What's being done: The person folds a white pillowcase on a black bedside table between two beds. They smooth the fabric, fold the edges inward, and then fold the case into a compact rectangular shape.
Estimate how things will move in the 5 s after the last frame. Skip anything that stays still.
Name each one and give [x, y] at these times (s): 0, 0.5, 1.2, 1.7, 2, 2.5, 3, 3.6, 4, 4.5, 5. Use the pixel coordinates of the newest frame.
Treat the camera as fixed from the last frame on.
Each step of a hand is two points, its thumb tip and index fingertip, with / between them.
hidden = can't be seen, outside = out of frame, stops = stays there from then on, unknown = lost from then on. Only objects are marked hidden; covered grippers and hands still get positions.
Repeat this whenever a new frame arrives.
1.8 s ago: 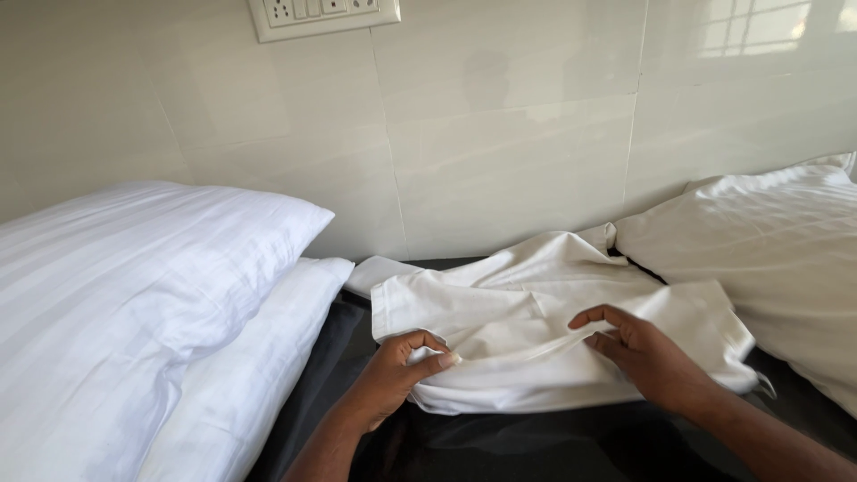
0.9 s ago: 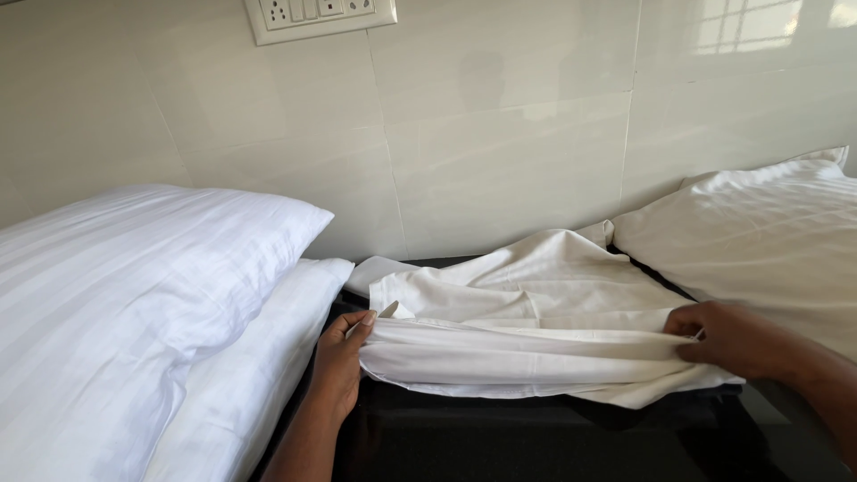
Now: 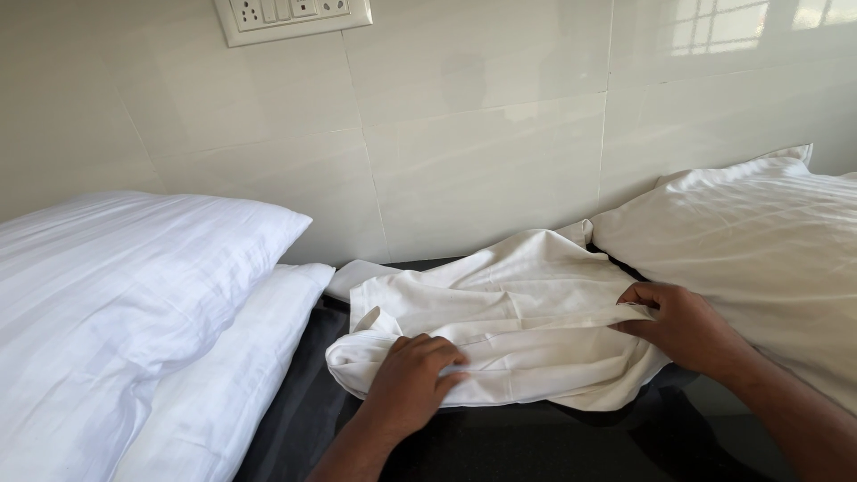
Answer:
white pillowcase: [509, 325] [513, 327] [501, 318] [499, 328] [492, 326] [489, 325] [486, 328] [476, 331] [477, 328] [480, 336] [460, 343]
left hand: [469, 380]/[463, 356] [468, 393]/[461, 375] [412, 329]/[405, 333] [496, 383]/[485, 351] [556, 377]/[536, 364] [548, 322]/[543, 332] [561, 348]/[559, 330] [551, 347]/[544, 289] [538, 350]/[539, 316] [576, 397]/[577, 353] [537, 317]/[519, 322]
right hand: [612, 328]/[625, 309] [632, 342]/[647, 313] [653, 327]/[645, 319] [566, 376]/[605, 349] [580, 389]/[575, 332] [611, 327]/[619, 293] [616, 319]/[619, 300] [591, 306]/[585, 289] [648, 301]/[669, 300] [601, 348]/[583, 319] [583, 294]/[610, 289]

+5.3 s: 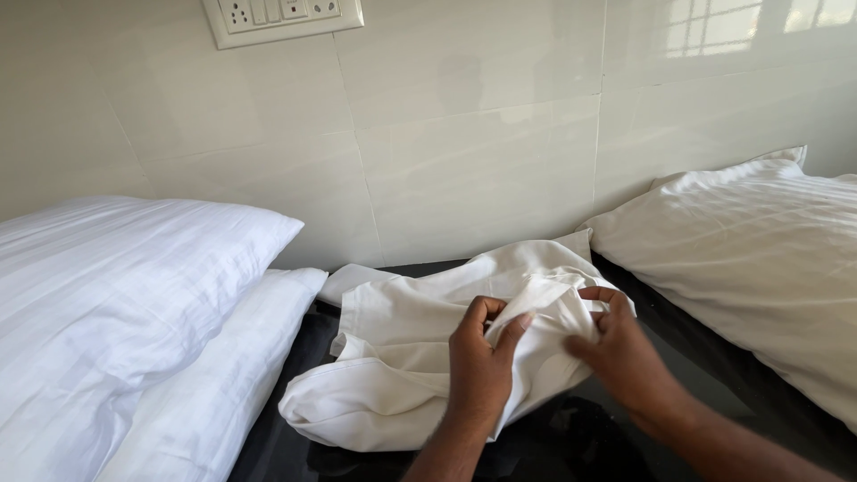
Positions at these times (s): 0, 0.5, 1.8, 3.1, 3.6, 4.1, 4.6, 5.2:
white pillowcase: [462, 345] [465, 355] [470, 365] [481, 372] [477, 376] [484, 377] stops
left hand: [528, 315]/[512, 318] [507, 307]/[498, 305] [543, 355]/[531, 334] [515, 329]/[520, 331] [544, 357]/[538, 325] [509, 346]/[514, 327] [539, 367]/[533, 349] [532, 340]/[528, 329]
right hand: [560, 337]/[582, 295] [564, 318]/[558, 309] [568, 326]/[558, 321] [562, 326]/[551, 332] [552, 346]/[562, 325] [580, 340]/[554, 326] [578, 329]/[570, 322] [564, 344]/[564, 333]

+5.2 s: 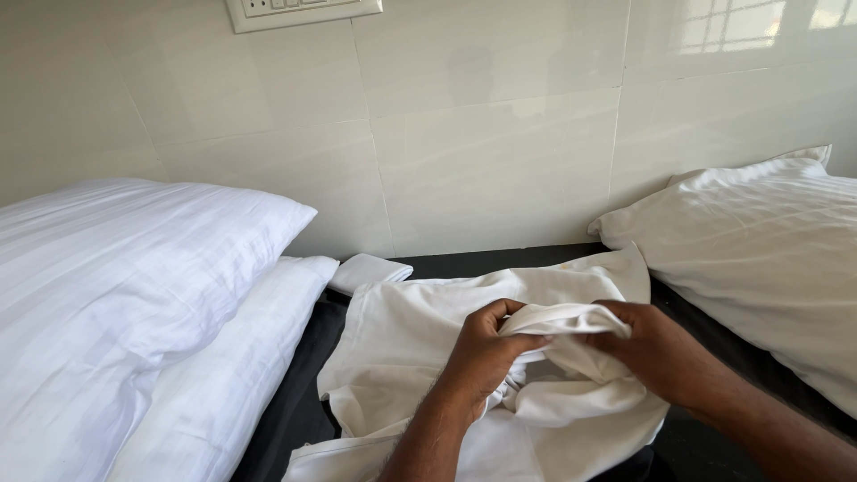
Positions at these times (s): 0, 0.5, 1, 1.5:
left hand: [547, 333]/[542, 322] [540, 359]/[533, 339] [544, 388]/[530, 356] [552, 353]/[549, 320]
right hand: [578, 338]/[579, 327] [587, 311]/[575, 315] [587, 324]/[573, 319] [608, 324]/[571, 318]

